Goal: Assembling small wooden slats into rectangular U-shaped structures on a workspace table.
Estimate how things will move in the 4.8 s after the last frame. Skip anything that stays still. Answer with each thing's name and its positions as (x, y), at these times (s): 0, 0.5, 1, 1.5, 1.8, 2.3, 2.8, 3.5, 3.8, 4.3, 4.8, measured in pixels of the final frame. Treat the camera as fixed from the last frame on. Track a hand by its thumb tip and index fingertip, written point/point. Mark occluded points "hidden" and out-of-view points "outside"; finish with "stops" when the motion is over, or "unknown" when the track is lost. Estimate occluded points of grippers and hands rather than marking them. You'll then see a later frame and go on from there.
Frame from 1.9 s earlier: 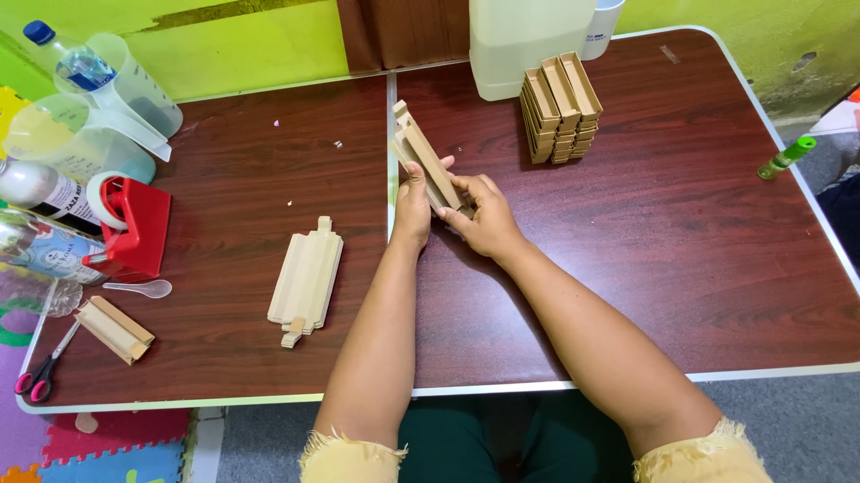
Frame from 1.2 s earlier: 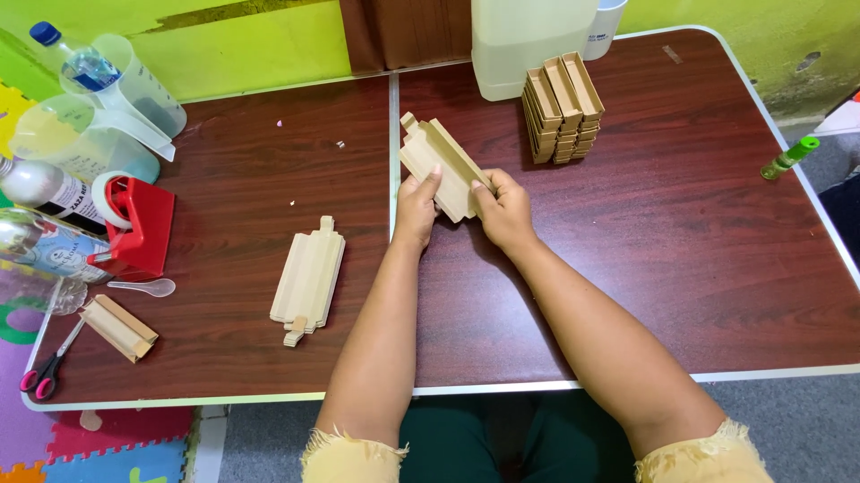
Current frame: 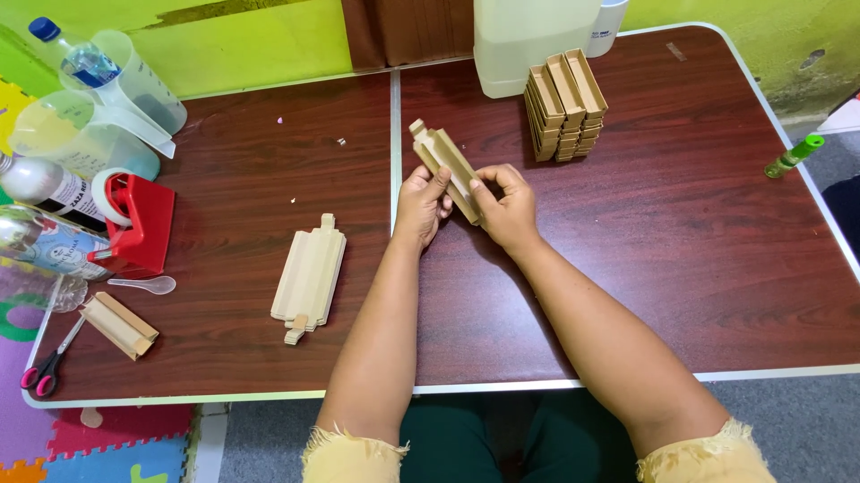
tan folding cardboard tray: (450, 173) (449, 176) (448, 180) (450, 183) (451, 183) (454, 183) (453, 184) (441, 179) stops
left hand: (448, 165)/(448, 168) (448, 165)/(449, 174) (447, 173)/(450, 178) (450, 171)/(453, 180) (450, 170)/(452, 178) (457, 163)/(459, 174) (451, 165)/(463, 169) (436, 159)/(446, 164) (421, 157)/(432, 156) (423, 161)/(436, 156) (424, 165)/(434, 157)
right hand: (474, 182)/(475, 178) (469, 189)/(464, 175) (460, 197)/(454, 175) (457, 202)/(451, 187) (461, 199)/(456, 188) (464, 196)/(471, 185) (462, 196)/(467, 192) (462, 201)/(464, 196) (461, 204)/(462, 198) (457, 203)/(453, 192) (457, 203)/(453, 192)

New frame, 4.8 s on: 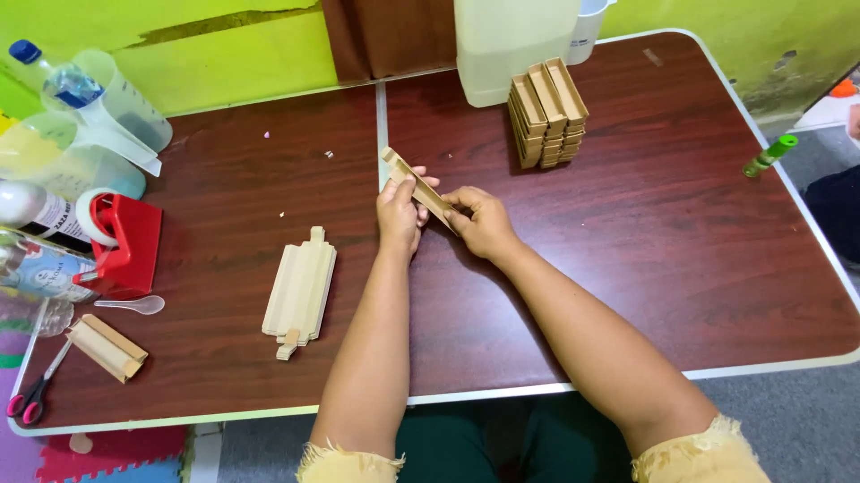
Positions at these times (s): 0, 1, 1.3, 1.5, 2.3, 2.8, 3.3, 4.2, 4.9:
tan folding cardboard tray: (422, 190) (425, 195) (422, 195) (422, 195) (429, 198) (426, 196) (429, 193) (435, 178) (421, 178)
left hand: (411, 176)/(421, 168) (413, 179)/(418, 170) (413, 180)/(418, 171) (413, 181)/(418, 172) (420, 182)/(423, 173) (418, 182)/(422, 173) (421, 180)/(425, 172) (432, 174)/(442, 168) (406, 166)/(419, 161)
right hand: (445, 213)/(441, 201) (444, 213)/(436, 194) (444, 214)/(436, 198) (444, 215)/(435, 197) (439, 231)/(438, 202) (442, 223)/(438, 201) (445, 219)/(441, 199) (450, 207)/(445, 192) (445, 212)/(449, 195)

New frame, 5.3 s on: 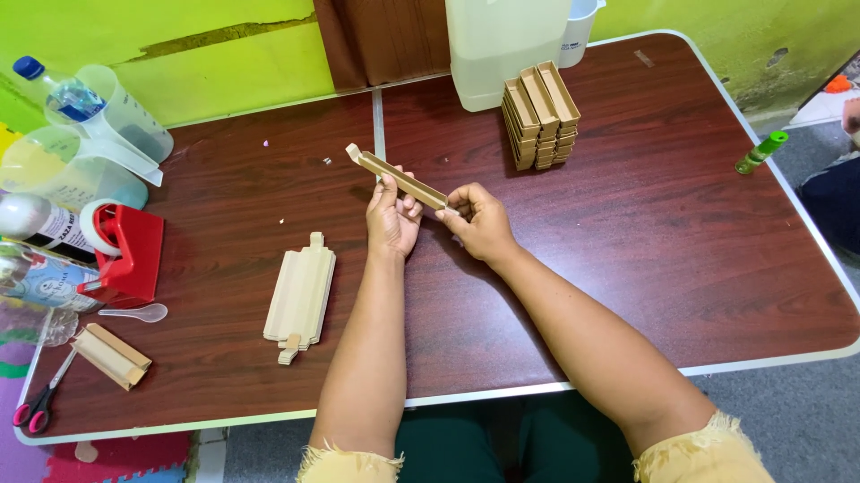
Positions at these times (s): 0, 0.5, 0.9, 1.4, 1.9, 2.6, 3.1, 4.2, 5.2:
tan folding cardboard tray: (402, 181) (407, 176) (408, 177) (412, 179) (453, 196) (457, 204) (457, 203) (453, 212) (456, 213)
left hand: (386, 171)/(400, 167) (399, 171)/(408, 168) (400, 172)/(410, 170) (404, 173)/(417, 172) (446, 190)/(457, 186) (453, 197)/(464, 196) (452, 196)/(463, 196) (454, 195)/(463, 200) (459, 198)/(468, 204)
right hand: (441, 215)/(448, 201) (446, 209)/(448, 203) (444, 211)/(445, 204) (443, 214)/(446, 210) (463, 190)/(482, 154) (475, 181)/(487, 148) (471, 186)/(510, 144) (481, 175)/(483, 170) (487, 177)/(488, 173)

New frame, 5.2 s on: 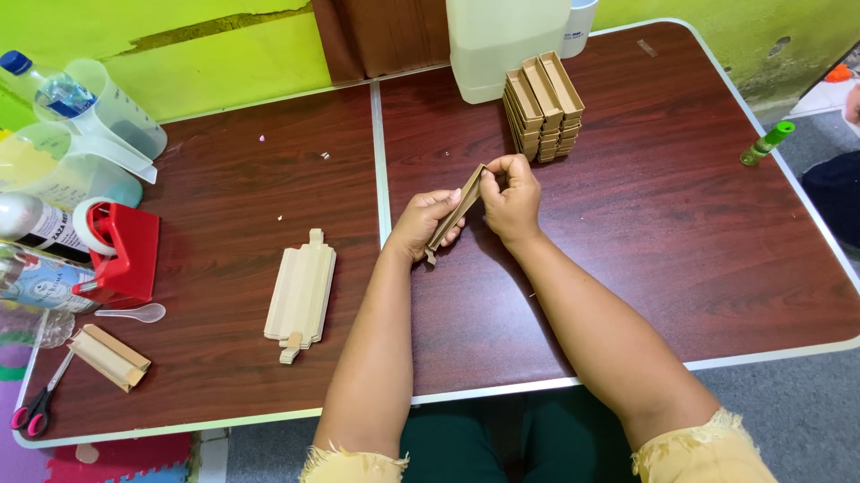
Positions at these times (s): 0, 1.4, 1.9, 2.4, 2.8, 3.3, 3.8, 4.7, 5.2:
tan folding cardboard tray: (457, 208) (405, 176) (408, 172) (414, 172) (405, 170) (413, 171) (417, 174) stops
left hand: (460, 194)/(469, 200) (401, 171)/(404, 158) (413, 173)/(408, 158) (418, 175)/(414, 158) (407, 171)/(407, 156) (415, 171)/(418, 160) (418, 174)/(423, 165) (420, 176)/(428, 169) (423, 176)/(428, 173)
right hand: (488, 171)/(489, 168) (437, 219)/(435, 207) (457, 199)/(458, 176) (459, 196)/(462, 175) (455, 197)/(468, 165) (450, 190)/(457, 186) (447, 193)/(447, 184) (444, 196)/(441, 191) (442, 203)/(443, 209)

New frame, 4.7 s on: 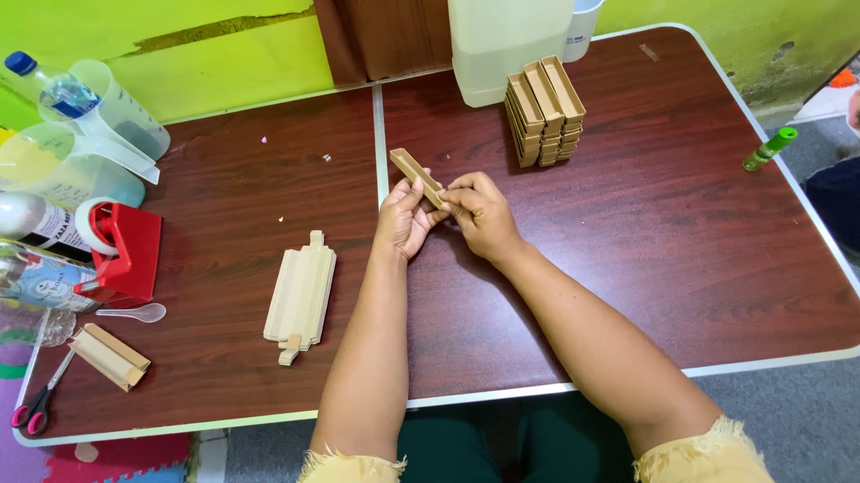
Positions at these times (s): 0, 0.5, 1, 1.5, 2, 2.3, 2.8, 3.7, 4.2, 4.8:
tan folding cardboard tray: (419, 178) (422, 177) (422, 172) (431, 179) (426, 178) (429, 178) (430, 177) (418, 179) (457, 119) (534, 77)
left hand: (420, 179)/(428, 172) (423, 180)/(428, 177) (425, 178)/(426, 171) (384, 167)/(392, 153) (375, 172)/(382, 160) (374, 170)/(385, 158) (377, 172)/(386, 158) (365, 168)/(385, 159) (405, 179)/(408, 174) (409, 184)/(413, 177)
right hand: (443, 199)/(440, 195) (442, 207)/(442, 212) (432, 218)/(441, 201) (455, 192)/(453, 179) (458, 192)/(463, 172) (462, 191)/(467, 172) (461, 182)/(465, 165) (451, 191)/(452, 181) (480, 157)/(484, 155) (543, 106)/(553, 99)

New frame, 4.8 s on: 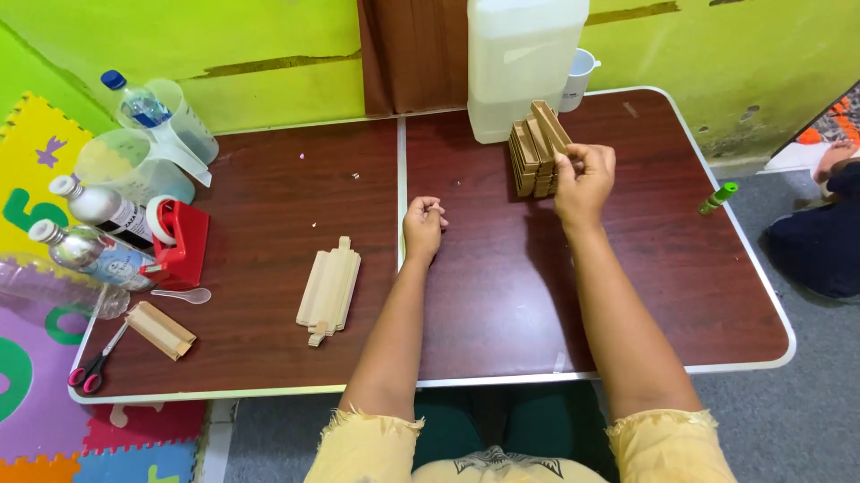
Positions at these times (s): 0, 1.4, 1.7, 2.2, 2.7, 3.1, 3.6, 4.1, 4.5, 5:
left hand: (435, 208)/(439, 202) (437, 208)/(441, 202) (436, 209)/(441, 203) (437, 209)/(440, 203) (436, 209)/(440, 204) (436, 210)/(440, 205) (435, 209)/(439, 203) (442, 207)/(440, 200) (454, 287)/(450, 275) (349, 294)/(328, 287)
right hand: (558, 154)/(567, 150) (523, 163)/(536, 158) (524, 166)/(539, 156) (511, 188)/(520, 166) (478, 229)/(479, 205) (484, 225)/(495, 201) (485, 226)/(494, 209) (484, 230)/(494, 211) (484, 231)/(492, 214) (483, 235)/(490, 217)

